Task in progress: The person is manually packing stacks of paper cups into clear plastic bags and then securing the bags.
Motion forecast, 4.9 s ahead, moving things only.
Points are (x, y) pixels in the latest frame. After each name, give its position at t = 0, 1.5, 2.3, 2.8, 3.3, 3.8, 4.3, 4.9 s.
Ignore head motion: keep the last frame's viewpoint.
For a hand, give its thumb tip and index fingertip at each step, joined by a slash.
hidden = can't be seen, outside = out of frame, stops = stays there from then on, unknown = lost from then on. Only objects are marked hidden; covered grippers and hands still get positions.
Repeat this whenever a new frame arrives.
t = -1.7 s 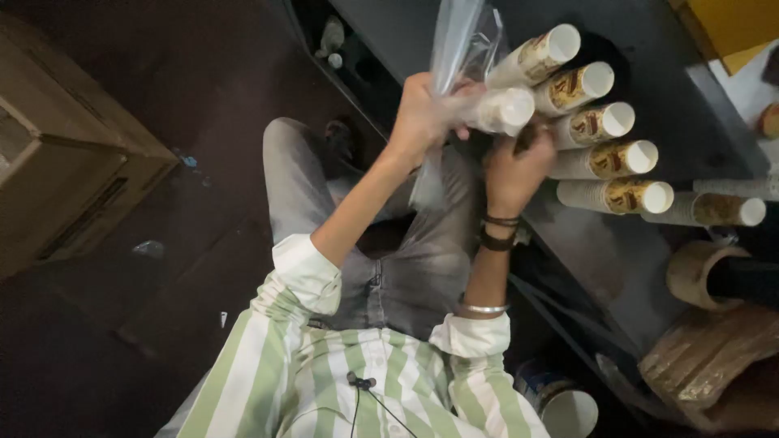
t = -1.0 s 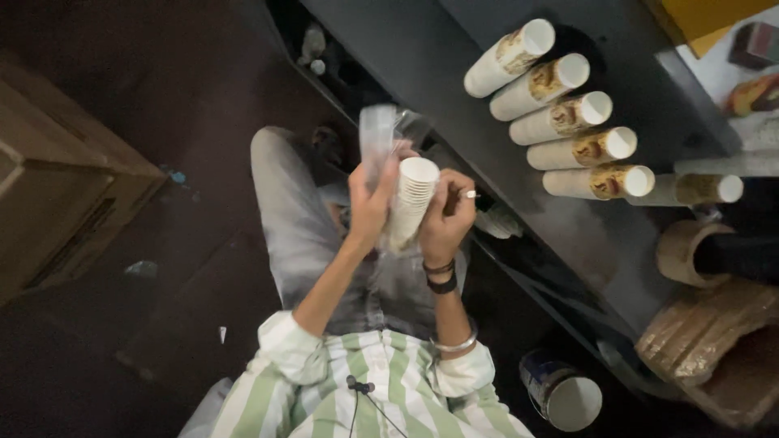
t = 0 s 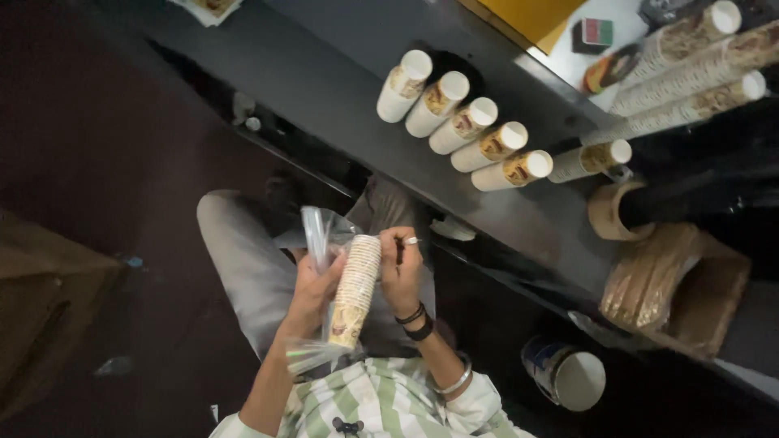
stack of printed paper cups: (510, 172) (510, 172) (510, 172) (510, 172) (510, 172) (510, 172) (496, 218) (342, 337)
bundle of clear plastic bags: (316, 255) hidden (386, 255) (350, 268) (344, 266) (380, 278) (431, 261) (323, 289)
clear plastic bag: hidden hidden hidden (392, 288) (377, 284) (417, 312) (484, 221) (341, 330)
left hand: (343, 256)/(348, 257) (234, 296)/(239, 289) (391, 270)/(393, 270) (373, 257)/(380, 255) (369, 266)/(371, 274) (404, 286)/(402, 293) (453, 229)/(457, 234) (338, 300)/(348, 294)
right hand: (390, 238)/(387, 238) (357, 255)/(352, 236) (406, 262)/(407, 248) (420, 270)/(425, 266) (413, 256)/(402, 272) (443, 284)/(439, 282) (497, 210)/(523, 204) (368, 264)/(355, 273)

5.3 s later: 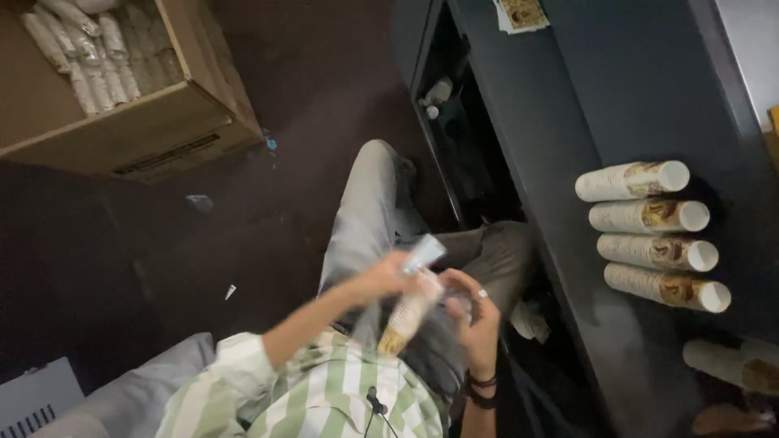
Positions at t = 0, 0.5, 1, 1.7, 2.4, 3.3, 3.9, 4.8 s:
stack of printed paper cups: (665, 287) (665, 287) (665, 287) (665, 287) (665, 287) (674, 294) (414, 340) hidden
bundle of clear plastic bags: (417, 259) (349, 231) (458, 269) (430, 302) (491, 297) (601, 310) (450, 289) (434, 230)
clear plastic bag: hidden hidden hidden (481, 295) (520, 317) (703, 277) (438, 345) hidden
left hand: (424, 286)/(429, 278) (359, 205)/(371, 196) (468, 284)/(468, 263) (474, 296)/(483, 295) (511, 296)/(507, 311) (663, 289)/(660, 288) (469, 304)/(471, 295) unknown
right hand: (447, 298)/(449, 276) (497, 299)/(483, 326) (501, 313)/(497, 300) (505, 297)/(490, 300) (560, 312)/(541, 313) (734, 312)/(755, 307) (479, 326)/(459, 325) outside

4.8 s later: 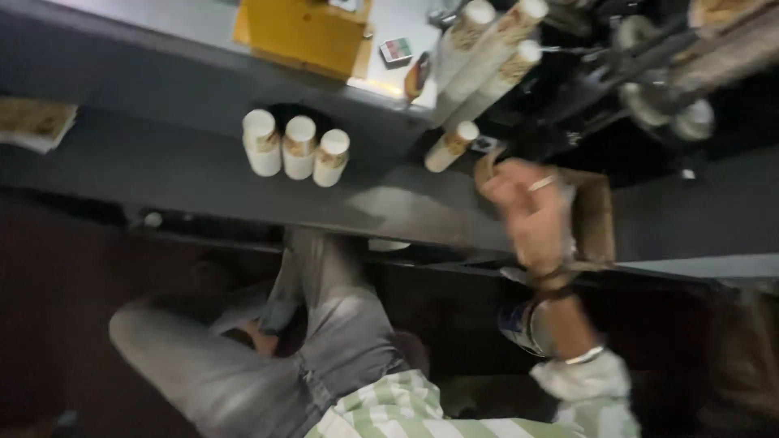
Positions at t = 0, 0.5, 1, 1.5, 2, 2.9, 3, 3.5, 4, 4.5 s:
tall stack of printed paper cups: hidden hidden hidden (191, 360) (408, 229) (377, 129) (376, 128) (422, 119) (396, 176) (408, 151)
bundle of clear plastic bags: (225, 342) (195, 335) (220, 366) (45, 365) (311, 308) (345, 306) stops

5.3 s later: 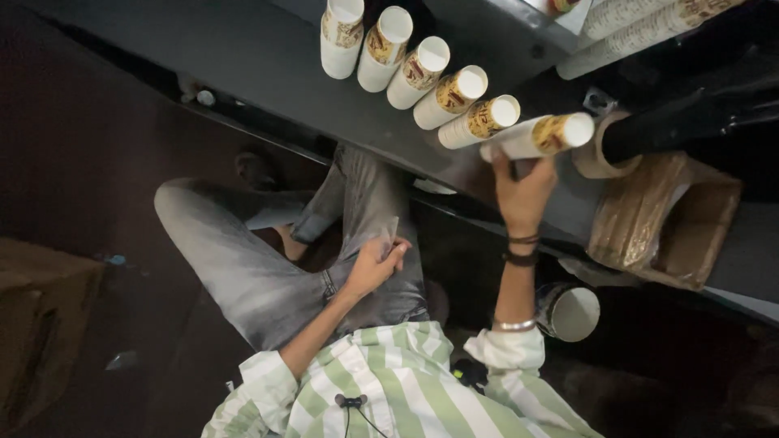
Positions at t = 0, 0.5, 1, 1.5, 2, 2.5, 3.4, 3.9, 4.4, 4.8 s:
stack of printed paper cups: (533, 137) (506, 142) (502, 145) (502, 145) (502, 145) (502, 145) (502, 145) (499, 167) (334, 328) (330, 326)
short stack of printed paper cups: hidden hidden (632, 134) (544, 87) stops
bundle of clear plastic bags: (387, 240) (385, 241) (387, 239) (337, 254) (353, 244) (308, 260) (366, 266) (422, 229) (309, 281) (298, 281)
clear plastic bag: hidden hidden hidden hidden hidden (344, 277) (386, 301) (486, 171) (336, 323) (332, 319)
left hand: (403, 247)/(407, 248) (404, 245)/(408, 246) (407, 247)/(410, 246) (365, 236)/(363, 221) (369, 264)/(368, 228) (331, 240)/(345, 238) (390, 270)/(396, 272) (450, 193)/(457, 191) (333, 278)/(340, 266) (314, 285)/(325, 260)
right hand: (495, 148)/(525, 136) (496, 151)/(543, 117) (589, 140)/(672, 115) (523, 127)/(572, 104) (366, 239)/(368, 241) (364, 238)/(352, 249) (422, 268)/(419, 263) (501, 165)/(516, 152) (354, 269)/(346, 281) (318, 275)/(312, 265)

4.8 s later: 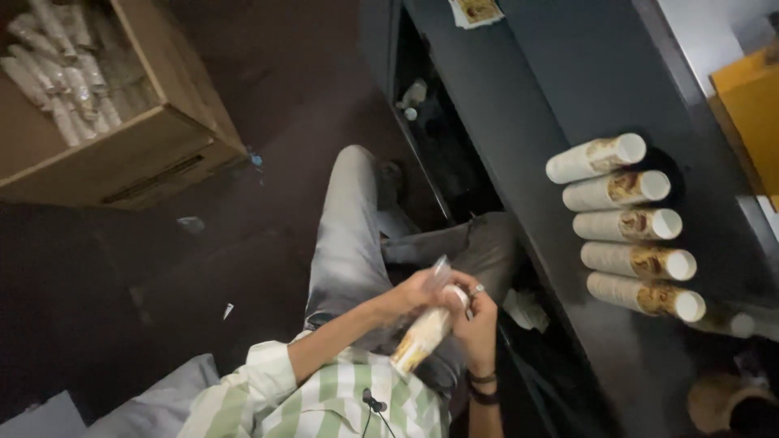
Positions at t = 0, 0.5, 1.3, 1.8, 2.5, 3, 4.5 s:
stack of printed paper cups: (644, 297) (644, 297) (644, 297) (644, 297) (644, 297) (645, 292) (254, 215)
bundle of clear plastic bags: (432, 280) (280, 206) (432, 261) (457, 267) (433, 304) (596, 289) (237, 177)
clear plastic bag: hidden hidden (463, 296) (475, 294) (443, 339) (655, 302) (269, 231)
left hand: (447, 296)/(460, 284) (276, 171)/(288, 164) (453, 259)/(452, 277) (476, 278)/(485, 285) (471, 331)/(475, 327) (648, 281)/(656, 286) (211, 149)/(254, 154)
right hand: (452, 291)/(450, 279) (496, 276)/(477, 265) (497, 289)/(486, 292) (485, 273)/(483, 262) (478, 337)/(470, 319) (711, 296)/(721, 295) (612, 410)/(543, 335)

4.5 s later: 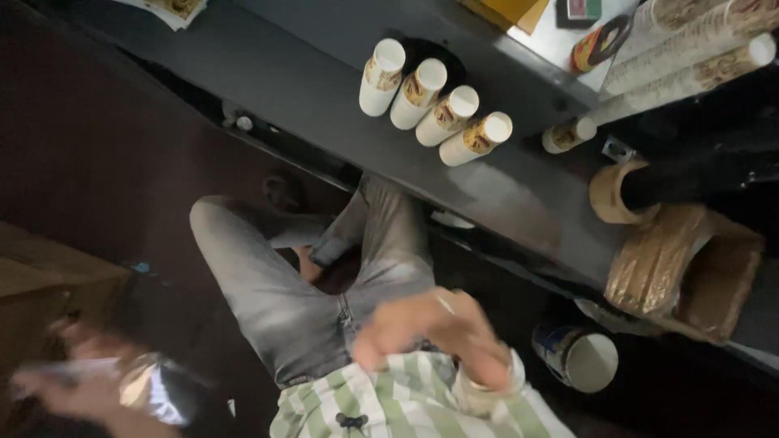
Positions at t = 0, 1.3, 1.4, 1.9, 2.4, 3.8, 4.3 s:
stack of printed paper cups: (475, 139) (475, 139) (475, 139) (475, 139) (475, 139) (522, 147) (331, 314)
clear plastic bag: hidden (370, 275) (366, 274) (357, 300) (351, 313) (528, 143) (338, 308)
left hand: (12, 375)/(63, 342) (356, 269)/(363, 272) (354, 268)/(360, 271) (353, 283)/(367, 293) (333, 259)/(362, 267) (485, 158)/(498, 155) (374, 249)/(377, 255)
right hand: (456, 338)/(380, 315) (380, 265)/(381, 270) (376, 265)/(379, 271) (368, 278)/(366, 275) (370, 260)/(362, 265) (518, 130)/(533, 117) (374, 284)/(368, 282)

